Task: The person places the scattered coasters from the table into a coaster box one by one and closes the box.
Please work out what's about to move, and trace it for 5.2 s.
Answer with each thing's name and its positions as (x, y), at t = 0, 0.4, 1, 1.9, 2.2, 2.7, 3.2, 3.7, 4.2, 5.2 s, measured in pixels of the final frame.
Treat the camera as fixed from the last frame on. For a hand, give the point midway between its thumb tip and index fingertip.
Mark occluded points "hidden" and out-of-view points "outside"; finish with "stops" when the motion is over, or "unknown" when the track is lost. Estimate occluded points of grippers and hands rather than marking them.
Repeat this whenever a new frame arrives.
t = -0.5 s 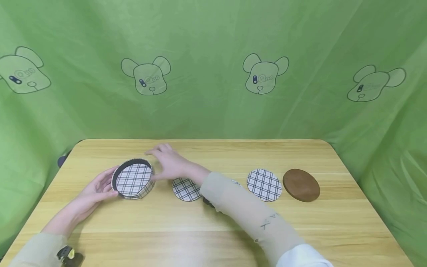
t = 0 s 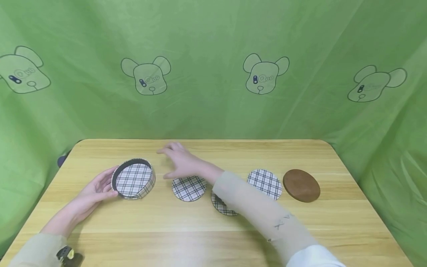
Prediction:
round white plaid coaster: (189, 186) (189, 186) (189, 186) (189, 186) (189, 186) (187, 184) (188, 184) (188, 184) (187, 183) (179, 176)
right hand: (172, 163) (181, 164) (192, 171) (198, 180) (198, 182) (198, 185) (198, 184) (197, 184) (196, 182) (188, 175)

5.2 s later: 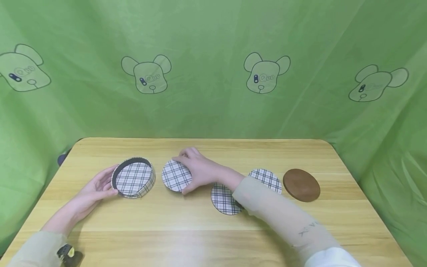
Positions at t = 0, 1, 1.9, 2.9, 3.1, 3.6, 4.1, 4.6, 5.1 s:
round white plaid coaster: (179, 175) (159, 172) (139, 173) (129, 174) (128, 175) (130, 177) stops
right hand: (188, 174) (171, 171) (153, 172) (143, 172) (142, 173) (142, 174) (142, 174) (142, 175) (148, 172)

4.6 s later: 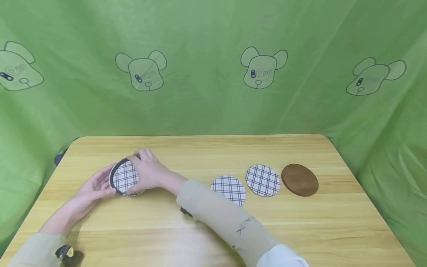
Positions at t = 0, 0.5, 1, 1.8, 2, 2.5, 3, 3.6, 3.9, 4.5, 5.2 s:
right hand: (140, 173) (146, 170) (164, 167) (194, 164) (202, 165) (217, 169) (226, 174) (234, 182) (236, 186) (237, 192) (237, 192)

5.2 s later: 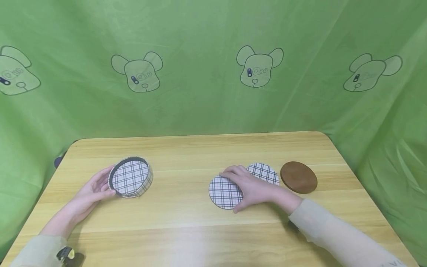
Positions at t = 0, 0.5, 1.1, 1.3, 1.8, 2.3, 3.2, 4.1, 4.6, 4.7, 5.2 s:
round white plaid coaster: (227, 191) (226, 191) (225, 190) (225, 190) (217, 188) (208, 185) (186, 177) (168, 171) (159, 172) (157, 172) (147, 173)
right hand: (236, 191) (236, 190) (234, 189) (233, 189) (227, 187) (218, 183) (198, 175) (181, 170) (172, 170) (170, 170) (161, 171)

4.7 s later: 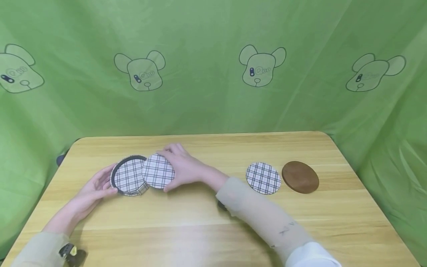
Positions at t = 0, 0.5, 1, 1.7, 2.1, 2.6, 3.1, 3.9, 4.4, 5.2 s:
round white plaid coaster: (159, 171) (149, 172) (137, 172) (128, 174) (128, 175) (128, 176) (128, 175) (129, 176) stops
right hand: (172, 169) (162, 170) (152, 170) (144, 172) (142, 173) (141, 173) (141, 173) (142, 172) (149, 173) (170, 178)

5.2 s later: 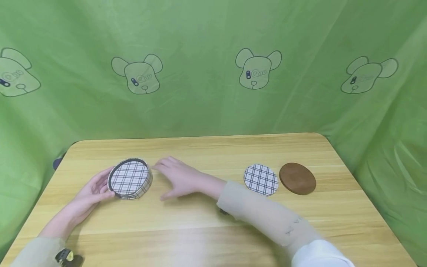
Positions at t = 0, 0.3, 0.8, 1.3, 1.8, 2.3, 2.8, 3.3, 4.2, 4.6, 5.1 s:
right hand: (167, 181) (176, 184) (187, 188) (199, 189) (211, 187) (222, 185) (234, 180) (247, 176) (266, 173) (269, 174) (269, 176)

